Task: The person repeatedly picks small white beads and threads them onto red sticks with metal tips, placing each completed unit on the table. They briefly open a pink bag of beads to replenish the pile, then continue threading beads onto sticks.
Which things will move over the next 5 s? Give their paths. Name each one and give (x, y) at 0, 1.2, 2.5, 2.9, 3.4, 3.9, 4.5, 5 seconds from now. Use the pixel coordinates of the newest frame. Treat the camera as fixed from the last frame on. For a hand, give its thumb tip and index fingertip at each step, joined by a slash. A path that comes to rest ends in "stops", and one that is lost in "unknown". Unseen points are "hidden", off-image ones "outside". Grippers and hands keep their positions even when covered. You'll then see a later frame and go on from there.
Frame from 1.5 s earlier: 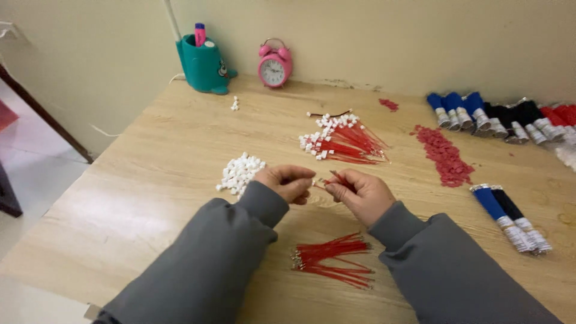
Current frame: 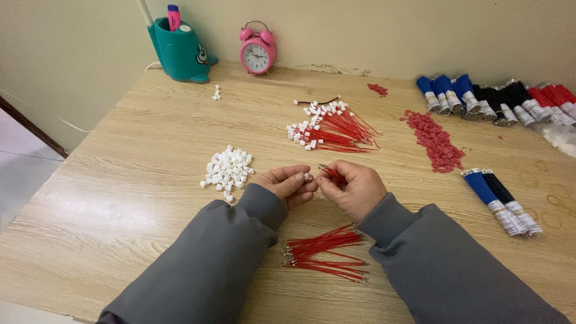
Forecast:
bunch of red wires with metal tips: (333, 175) (335, 166) (327, 173) (333, 174) (332, 176) (330, 178) (325, 181) (342, 152)
left hand: (302, 175)/(307, 169) (199, 186)/(191, 172) (307, 180)/(309, 176) (301, 178)/(304, 168) (306, 184)/(305, 171) (309, 187)/(308, 175) (311, 187)/(310, 175) (272, 177)/(278, 157)
right hand: (321, 181)/(322, 178) (327, 168)/(325, 167) (316, 178)/(317, 178) (320, 181)/(321, 178) (320, 182)/(318, 182) (320, 184)/(322, 186) (318, 184)/(319, 186) (338, 158)/(335, 155)

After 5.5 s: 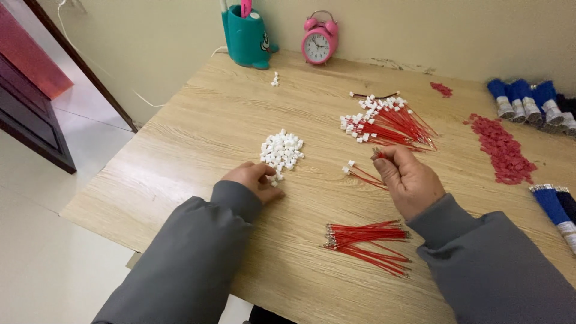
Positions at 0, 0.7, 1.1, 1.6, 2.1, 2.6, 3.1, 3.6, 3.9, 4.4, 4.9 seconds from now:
bunch of red wires with metal tips: (381, 156) (373, 158) (387, 154) (385, 157) (372, 159) (376, 163) (383, 162) (388, 162) (386, 163) (380, 167) (395, 153)
small white connector bead: (275, 183) (311, 160) (370, 171) (362, 170) (355, 160) (360, 164) (358, 165) (355, 166) (357, 167) (358, 168) (351, 162)
left hand: (281, 191)/(273, 176) (308, 163)/(310, 157) (363, 167)/(364, 162) (368, 172)/(366, 164) (353, 155)/(356, 151) (356, 159)/(358, 163) (354, 160)/(360, 160) (352, 164)/(356, 160) (354, 165)/(358, 161) (358, 166)/(360, 163) (351, 166)/(350, 158)
right hand: (380, 156)/(378, 159) (372, 162)/(369, 165) (376, 155)/(371, 156) (375, 158)/(372, 157) (372, 160)/(366, 168) (362, 165)/(363, 165) (367, 165)/(368, 166) (369, 167)/(371, 164) (369, 169)/(370, 165) (368, 170)/(369, 167) (383, 156)/(380, 156)

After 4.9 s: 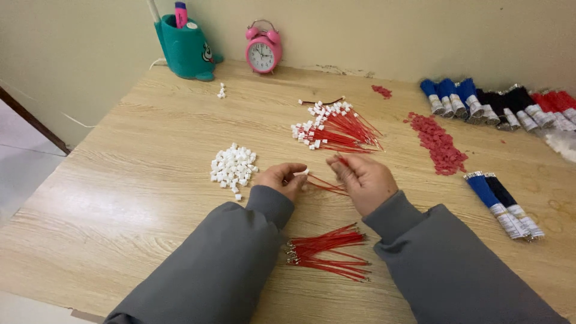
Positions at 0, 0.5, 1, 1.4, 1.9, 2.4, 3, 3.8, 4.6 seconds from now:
bunch of red wires with metal tips: (343, 161) (324, 177) (334, 169) (337, 168) (338, 169) (338, 171) (328, 175) (329, 170) (326, 167)
left hand: (304, 176)/(303, 168) (314, 174)/(314, 170) (306, 178)/(306, 169) (304, 181)/(297, 163) (303, 172)/(301, 162) (305, 176)/(301, 160) (304, 174)/(299, 163) (266, 164)/(257, 148) (283, 188)/(280, 180)
right hand: (332, 165)/(329, 165) (321, 179)/(320, 186) (322, 174)/(322, 169) (323, 173)/(322, 169) (322, 173)/(320, 170) (322, 178)/(322, 173) (322, 178)/(323, 178) (323, 172)/(322, 170) (323, 171)/(322, 174)

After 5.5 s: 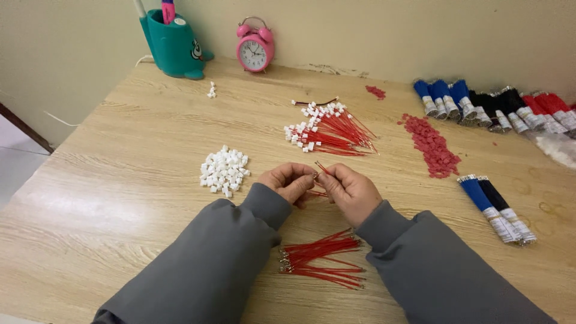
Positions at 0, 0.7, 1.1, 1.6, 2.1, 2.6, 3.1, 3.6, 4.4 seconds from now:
bunch of red wires with metal tips: (325, 171) (335, 172) (335, 174) (334, 176) (329, 179) (328, 180) (341, 159) (318, 191) (322, 177)
small white connector bead: (314, 176) (306, 172) (306, 173) (308, 178) (309, 181) (311, 184) (296, 187) (301, 170) (301, 170)
left hand: (312, 177)/(311, 174) (306, 175)/(310, 165) (311, 180)/(309, 169) (310, 183)/(310, 170) (307, 187)/(310, 174) (310, 187)/(311, 177) (304, 189)/(306, 175) (220, 202)/(218, 188) (300, 186)/(301, 178)
right hand: (323, 170)/(320, 182) (322, 176)/(321, 172) (321, 178)/(321, 177) (322, 184)/(323, 182) (322, 183)/(327, 186) (319, 185)/(324, 187) (336, 166)/(333, 165) (316, 194)/(317, 196) (323, 185)/(323, 182)

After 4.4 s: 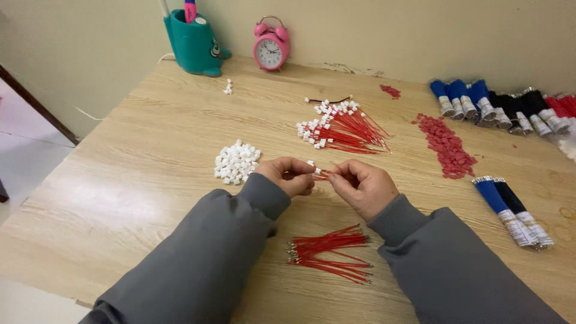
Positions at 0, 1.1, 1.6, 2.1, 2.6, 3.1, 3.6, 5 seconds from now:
bunch of red wires with metal tips: (331, 171) (338, 172) (338, 172) (329, 177) (338, 159) (336, 164) (323, 176) (326, 176)
small white connector bead: hidden (310, 176) (312, 176) (315, 179) (306, 188) stops
left hand: (309, 180)/(311, 173) (313, 181)/(310, 165) (310, 178)/(309, 164) (314, 179)/(309, 169) (235, 175)/(234, 162) (251, 182)/(251, 176) (306, 181)/(306, 175) (308, 181)/(310, 171)
right hand: (332, 179)/(332, 176) (327, 185)/(327, 181) (327, 183)/(328, 180) (324, 180)/(324, 179) (338, 166)/(334, 160) (335, 167)/(336, 167) (324, 180)/(323, 180) (323, 182)/(322, 179)

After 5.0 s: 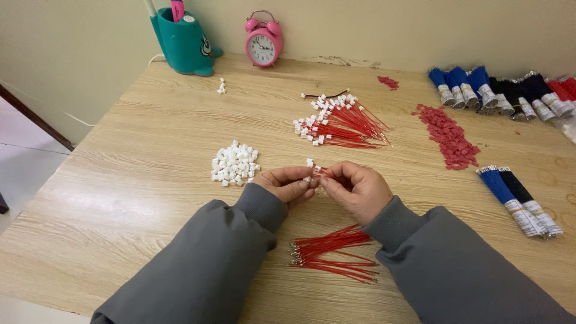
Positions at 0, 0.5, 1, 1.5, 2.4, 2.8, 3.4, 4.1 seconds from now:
bunch of red wires with metal tips: (327, 176) (327, 176) (323, 180) (321, 179) (332, 164) (327, 171) (321, 176) (321, 178)
left hand: (308, 182)/(310, 171) (310, 184)/(312, 173) (314, 184)/(314, 175) (309, 185)/(308, 173) (239, 194)/(237, 177) (254, 182)/(252, 179) (309, 177)/(306, 170) (307, 180)/(310, 173)
right hand: (323, 182)/(322, 179) (324, 184)/(323, 180) (323, 183)/(322, 181) (322, 184)/(319, 183) (334, 168)/(331, 161) (327, 174)/(325, 172) (325, 178)/(323, 176) (323, 179)/(323, 177)

